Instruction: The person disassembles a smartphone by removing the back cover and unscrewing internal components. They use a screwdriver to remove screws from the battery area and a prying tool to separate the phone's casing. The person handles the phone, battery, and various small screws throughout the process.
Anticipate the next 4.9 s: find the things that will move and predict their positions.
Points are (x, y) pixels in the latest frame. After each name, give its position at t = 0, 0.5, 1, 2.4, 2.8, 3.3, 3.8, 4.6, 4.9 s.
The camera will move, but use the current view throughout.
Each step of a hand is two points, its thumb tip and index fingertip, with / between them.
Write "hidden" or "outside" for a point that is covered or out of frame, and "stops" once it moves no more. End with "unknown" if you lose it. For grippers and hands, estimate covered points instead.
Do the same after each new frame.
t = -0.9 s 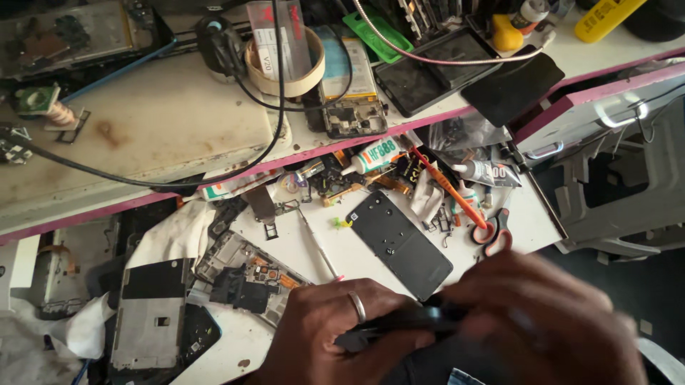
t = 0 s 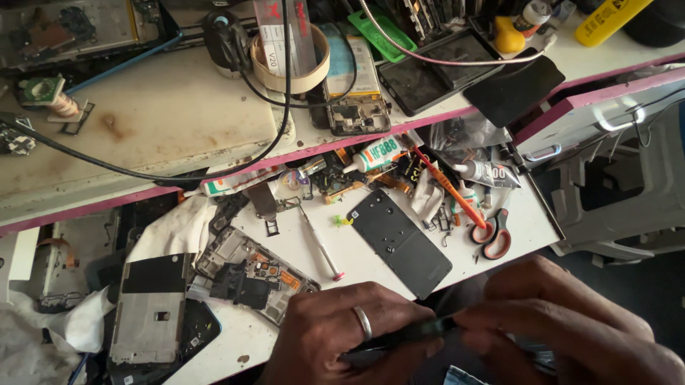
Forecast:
blue-edged smartphone: (405, 336) (419, 330) (422, 348) (402, 326) (405, 329) (397, 323) (400, 312) (406, 330) (408, 334)
left hand: (431, 350)/(427, 322) (433, 343)/(422, 318) (429, 354)/(420, 336) (419, 338)/(405, 320) (419, 339)/(408, 322) (408, 323)/(401, 311) (405, 313)/(387, 298) (405, 357)/(390, 324) (396, 355)/(393, 317)
right hand: (474, 333)/(468, 313) (469, 343)/(459, 316) (491, 343)/(476, 324) (492, 314)/(489, 301) (473, 295)/(469, 281) (472, 298)/(467, 288) (477, 296)/(474, 283) (500, 329)/(485, 306) (503, 328)/(492, 310)

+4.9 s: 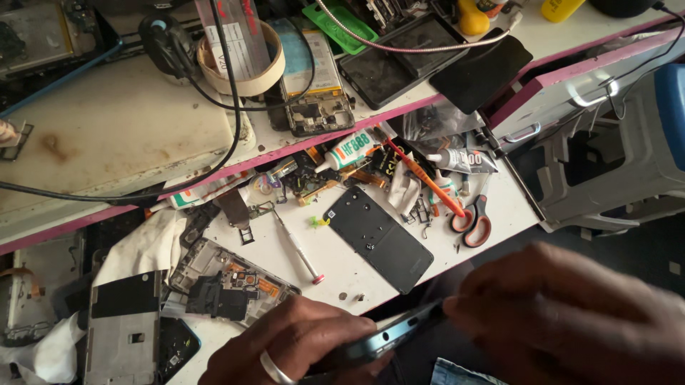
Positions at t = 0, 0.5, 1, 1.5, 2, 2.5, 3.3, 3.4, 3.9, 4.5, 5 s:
blue-edged smartphone: (383, 340) (376, 324) (367, 316) (360, 317) (356, 327) (362, 332) (366, 345) (367, 347) (308, 311) (302, 318) (296, 314)
small thin prying blade: hidden hidden hidden (410, 294) (405, 303) (427, 309) (422, 294) (422, 292) (420, 285) outside (373, 379)
left hand: (374, 362)/(365, 325) (379, 339)/(367, 318) (363, 319)/(340, 302) (341, 293)/(354, 267) (359, 311)/(361, 282) (386, 337)/(351, 327) (335, 332)/(362, 313) (337, 318)/(377, 310) (267, 253)/(293, 236) (264, 252)/(289, 237) (253, 250)/(271, 233)
right hand: (477, 326)/(464, 309) (440, 307)/(440, 293) (446, 308)/(450, 292) (423, 315)/(427, 300) (416, 325)/(421, 306) (432, 305)/(438, 303) (434, 316)/(437, 317) (430, 316)/(434, 308) (435, 298)/(431, 297) outside (396, 381)/(383, 382)

